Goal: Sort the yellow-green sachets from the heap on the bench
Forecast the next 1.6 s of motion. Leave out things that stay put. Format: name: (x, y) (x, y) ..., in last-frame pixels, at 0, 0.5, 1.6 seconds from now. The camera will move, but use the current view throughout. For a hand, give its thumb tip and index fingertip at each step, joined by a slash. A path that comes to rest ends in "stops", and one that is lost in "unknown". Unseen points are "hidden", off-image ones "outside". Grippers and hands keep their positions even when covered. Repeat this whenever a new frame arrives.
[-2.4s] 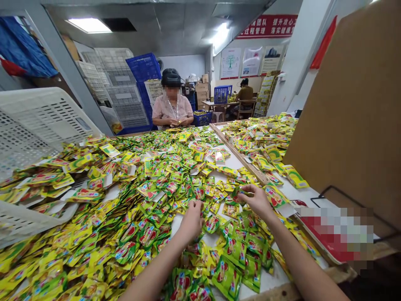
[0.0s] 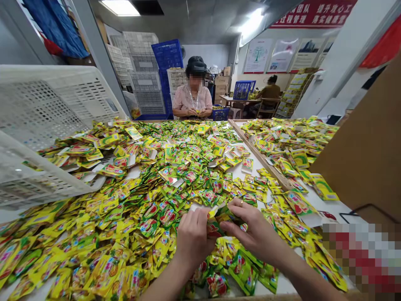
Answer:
yellow-green sachet: (224, 214) (212, 208) hidden
small yellow printed carton: (210, 221) (206, 225) (205, 210)
left hand: (211, 224)/(209, 214) (209, 225)/(203, 211) (208, 220)/(197, 200)
right hand: (221, 220)/(227, 230) (207, 213)/(218, 215) (205, 213)/(207, 220)

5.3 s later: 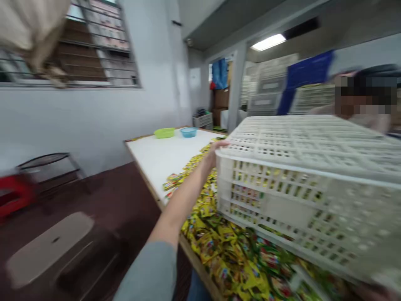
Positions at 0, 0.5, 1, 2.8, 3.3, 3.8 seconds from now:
white perforated plastic crate: (307, 192) (355, 185) outside hidden outside hidden
left hand: (231, 140)/(243, 140) (271, 120)/(289, 118) (316, 94)/(341, 91) unknown

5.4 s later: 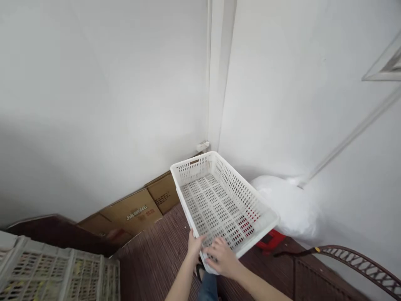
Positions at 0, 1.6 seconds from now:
left hand: (207, 231)/(200, 224) outside
right hand: (210, 261)/(206, 254) outside

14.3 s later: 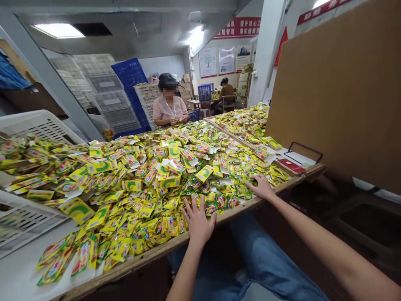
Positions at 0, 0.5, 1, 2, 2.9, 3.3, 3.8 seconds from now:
yellow-green sachet: hidden hidden hidden hidden (242, 183) (238, 164) (219, 163)
left hand: (212, 212)/(202, 196) (212, 212)/(203, 197) (211, 217)/(203, 199) (211, 191)/(215, 191) (225, 192)/(228, 192) (213, 169)/(211, 171) (212, 167)/(206, 170)
right hand: (245, 181)/(247, 180) (247, 183)/(248, 181) (243, 183)/(242, 177) (244, 173)/(243, 169) (243, 188)/(235, 179) (237, 160)/(239, 164) (220, 160)/(216, 164)

